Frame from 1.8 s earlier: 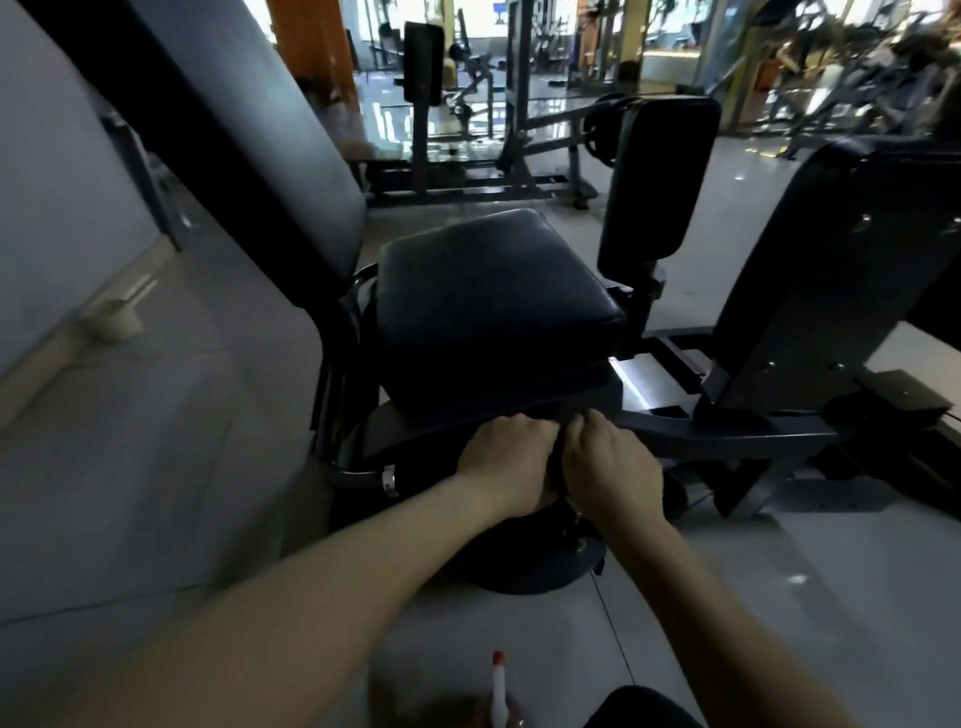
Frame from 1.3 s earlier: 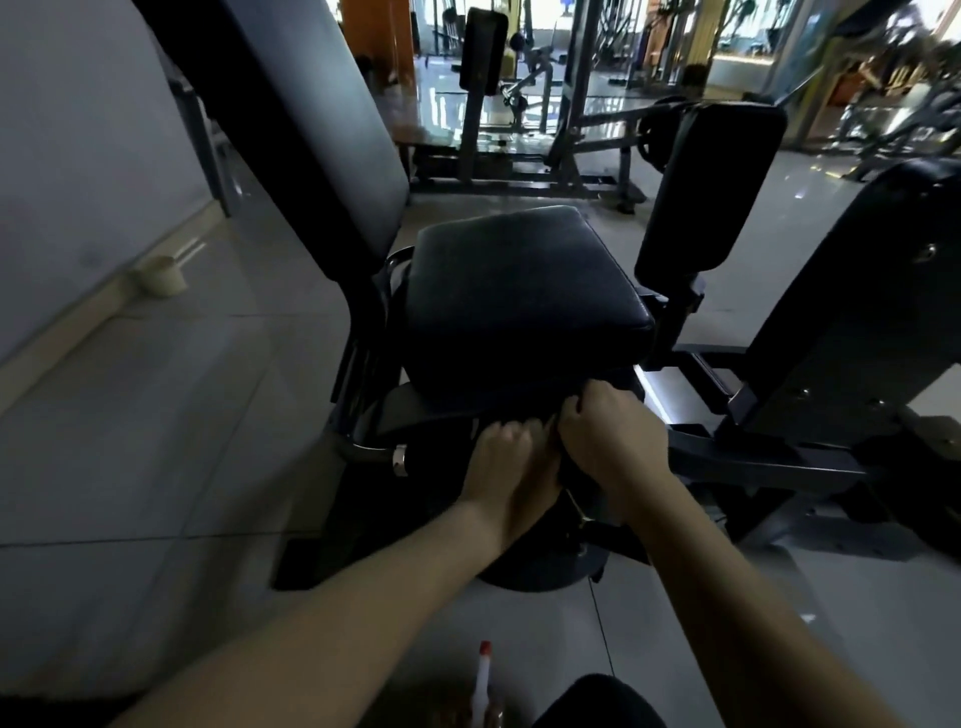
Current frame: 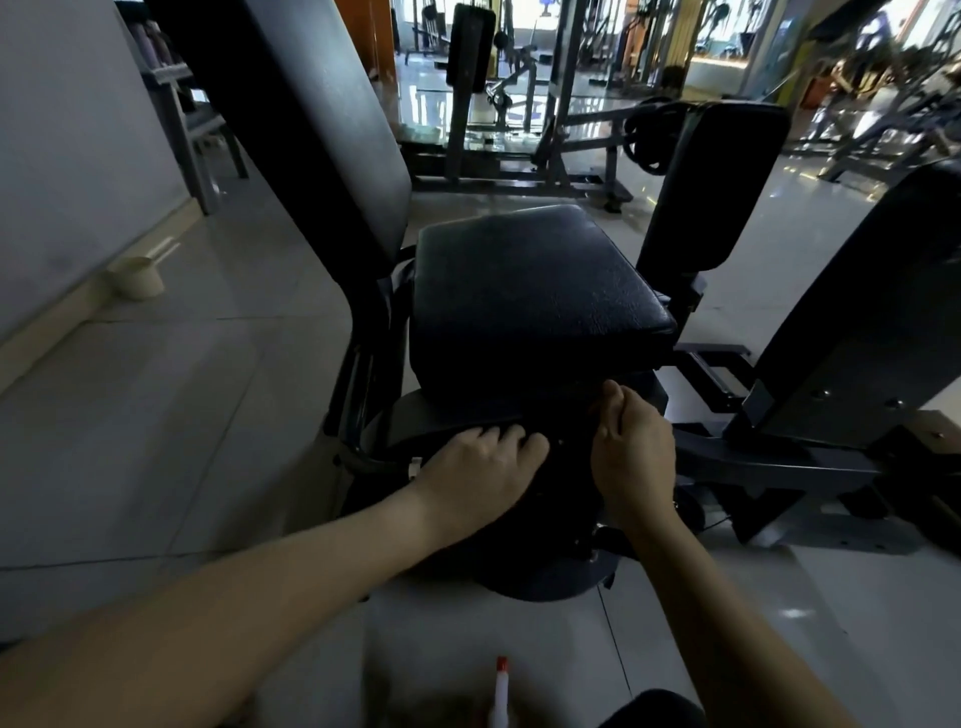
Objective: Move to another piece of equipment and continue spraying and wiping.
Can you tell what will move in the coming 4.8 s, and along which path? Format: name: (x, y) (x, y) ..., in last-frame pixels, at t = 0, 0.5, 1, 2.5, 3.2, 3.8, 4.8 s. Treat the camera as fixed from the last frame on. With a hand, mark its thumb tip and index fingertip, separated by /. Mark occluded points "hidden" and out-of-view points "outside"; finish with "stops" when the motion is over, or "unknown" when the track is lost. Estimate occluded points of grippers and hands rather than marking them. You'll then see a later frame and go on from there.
black cleaning cloth: (488, 518) (488, 512) (458, 507) (488, 509) (522, 511) (522, 502) (539, 494)
left hand: (527, 457)/(521, 446) (500, 470)/(514, 458) (470, 489)/(465, 459) (511, 456)/(507, 462) (544, 529)/(528, 480) (524, 467)/(527, 471) (560, 478)/(559, 450)
right hand: (615, 380)/(597, 421) (603, 378)/(587, 422) (608, 383)/(596, 428) (616, 382)/(602, 429) (604, 383)/(596, 432) (603, 394)/(595, 438) (612, 381)/(570, 427)

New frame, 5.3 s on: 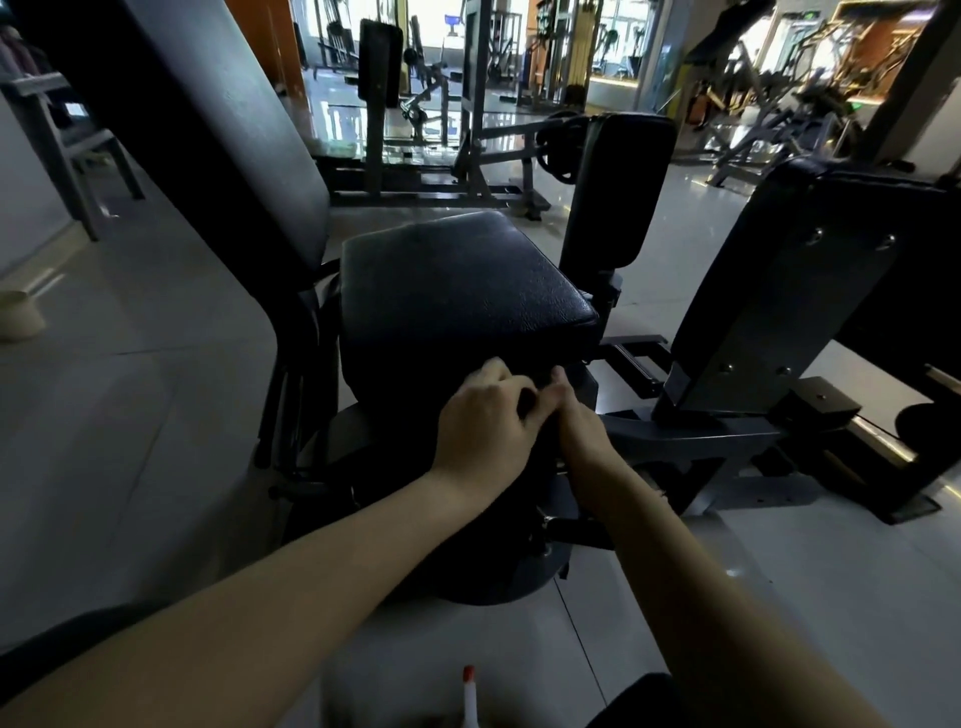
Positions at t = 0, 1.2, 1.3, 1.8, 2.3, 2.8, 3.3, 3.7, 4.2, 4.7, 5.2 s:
black cleaning cloth: (510, 450) (482, 494) (468, 497) (406, 520) (331, 464) (320, 529) (311, 560) (274, 553) (263, 458) (244, 433) (186, 387)
left hand: (569, 386)/(535, 402) (502, 464)/(494, 451) (480, 470)/(494, 449) (389, 498)/(411, 471) (290, 412)/(325, 396) (314, 464)/(317, 473) (273, 516)/(319, 507) (245, 510)/(289, 510) (193, 433)/(236, 415) (184, 410)/(218, 378) (125, 338)/(131, 330)
right hand: (555, 371)/(522, 401) (499, 409)/(513, 423) (490, 431)/(505, 438) (432, 468)/(428, 457) (379, 533)/(396, 485) (345, 636)/(350, 598) (306, 619)/(294, 631) (272, 618)/(271, 625) (257, 595)/(260, 596) (262, 558)/(274, 574) (384, 427)/(391, 433)

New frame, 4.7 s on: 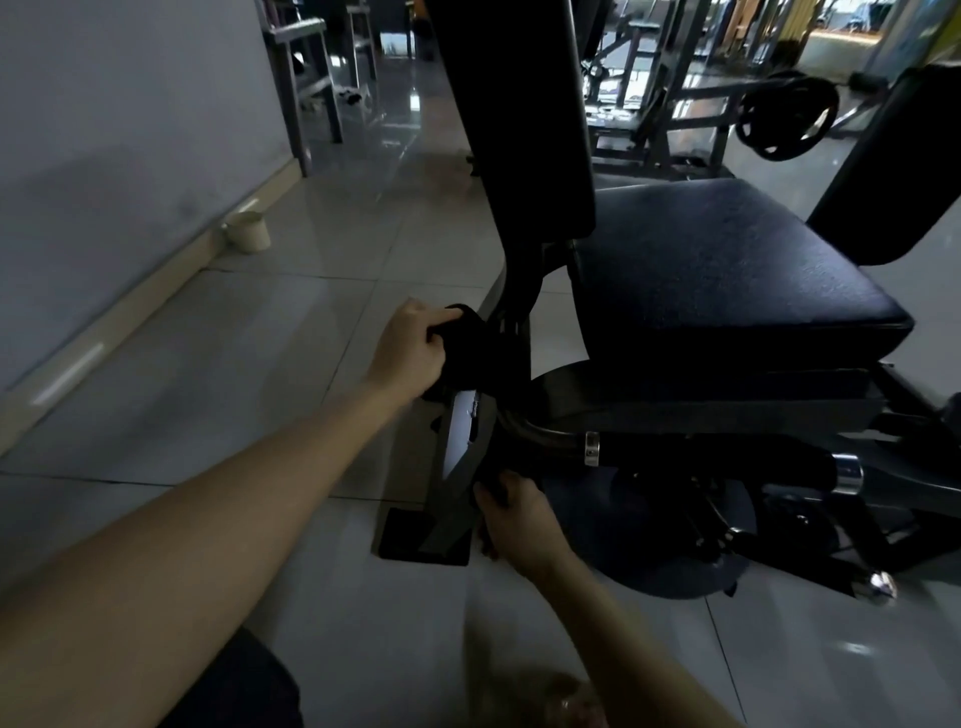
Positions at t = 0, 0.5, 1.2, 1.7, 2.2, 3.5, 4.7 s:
black cleaning cloth: (473, 368) (437, 314) (477, 389) (504, 440) (500, 400) (555, 462) (517, 406)
left hand: (428, 335)/(455, 311) (404, 260)/(405, 254) unknown
right hand: (476, 485)/(479, 502) (625, 392)/(627, 400) (613, 408)/(631, 425) (607, 409)/(623, 421) (612, 414)/(628, 427) (610, 419)/(622, 425) (608, 425)/(626, 436)

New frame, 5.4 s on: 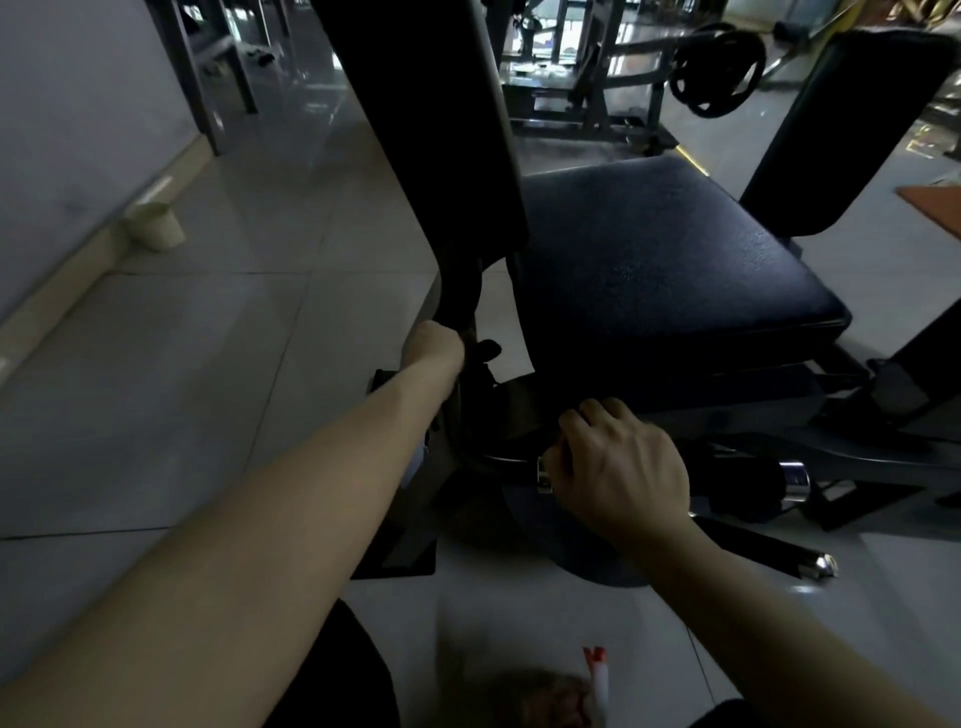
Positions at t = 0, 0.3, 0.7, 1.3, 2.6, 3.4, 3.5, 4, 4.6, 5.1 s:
black cleaning cloth: (473, 368) (469, 380) (450, 448) (473, 454) (506, 471) (482, 453) (482, 454) (495, 479) (450, 461) (540, 533)
left hand: (459, 337)/(449, 344) (467, 340)/(455, 356) (480, 443)/(460, 409) (521, 457)/(514, 441) (529, 435)/(512, 438) (520, 470)/(522, 446) (504, 479)/(516, 453) (500, 484)/(501, 450) (457, 388)/(448, 380) (502, 476)/(505, 466)
right hand: (563, 440)/(583, 454) (559, 440)/(579, 450) (556, 439)/(575, 447) (568, 425)/(584, 445) (565, 429)/(582, 440) (569, 423)/(589, 439) (568, 424)/(586, 441) (570, 424)/(585, 442) (572, 458)/(584, 462) (600, 496)/(597, 484)

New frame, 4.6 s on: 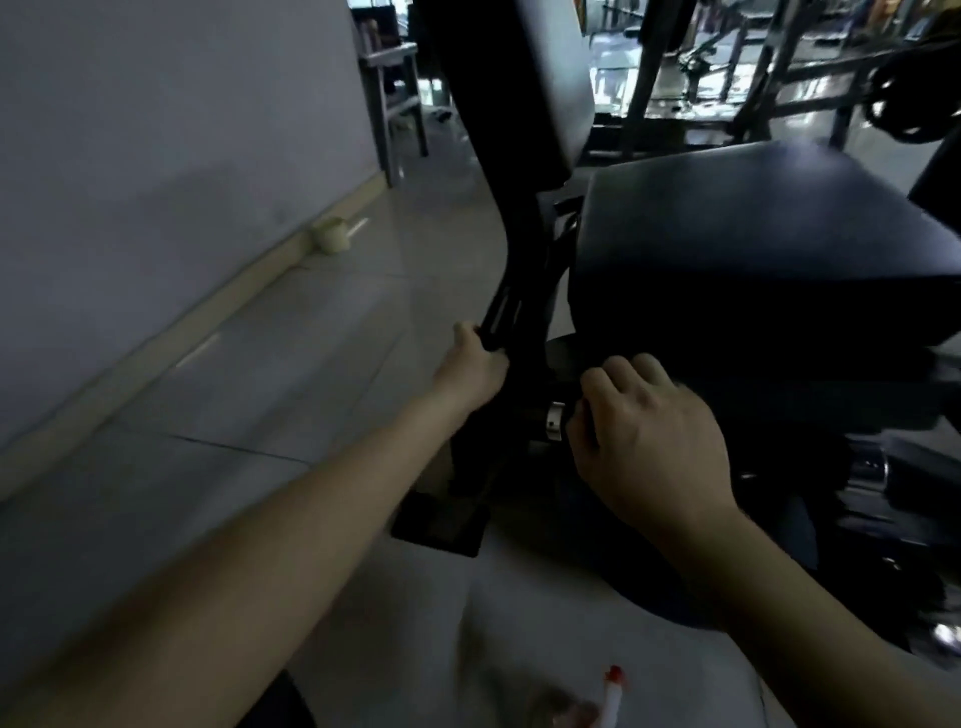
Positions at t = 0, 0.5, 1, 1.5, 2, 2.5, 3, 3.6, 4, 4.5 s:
black cleaning cloth: (483, 413) (554, 498) (521, 590) (579, 716) (618, 664) (638, 666) outside (770, 705) (763, 701) (750, 671)
pink spray bottle with red nozzle: (598, 710) (598, 710) (598, 710) outside (659, 708) outside outside outside outside outside
left hand: (500, 342)/(495, 335) (520, 422)/(531, 422) (568, 574)/(554, 598) (653, 682)/(624, 680) (743, 644)/(685, 634) (770, 685)/(715, 668) outside (860, 679)/(848, 702) (827, 681)/(822, 699) (796, 639)/(806, 658)
right hand: (583, 404)/(600, 414) (607, 447)/(610, 438) (674, 662)/(670, 659) outside/(618, 679) (654, 667)/(691, 624) (665, 694)/(710, 646) outside outside outside outside/(937, 637)

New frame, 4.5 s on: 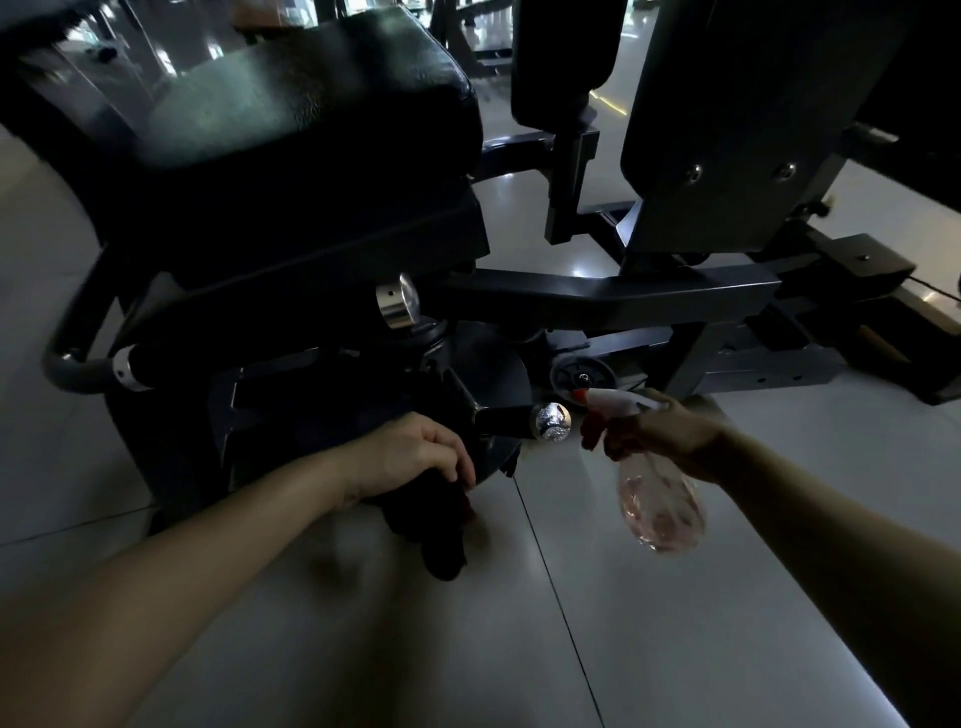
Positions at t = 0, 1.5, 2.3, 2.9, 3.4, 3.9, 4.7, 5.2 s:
black cleaning cloth: (431, 518) (446, 532) (446, 541) (464, 521) (525, 482) (522, 438) (517, 440) (514, 442)
pink spray bottle with red nozzle: (653, 480) (623, 576) (525, 595) (511, 623) stops
left hand: (457, 472)/(476, 483) (459, 508)/(494, 487) (484, 501)/(492, 484) (495, 471)/(504, 465) (508, 499)/(531, 461) (487, 421)/(499, 424) (461, 433)/(472, 431) (470, 437)/(487, 439)
right hand: (604, 431)/(579, 418) (577, 547)/(582, 521) (525, 586)/(531, 568) (497, 506)/(521, 477) (583, 420)/(584, 399) (515, 426)/(529, 385) (504, 416)/(526, 388) (538, 383)/(538, 402)

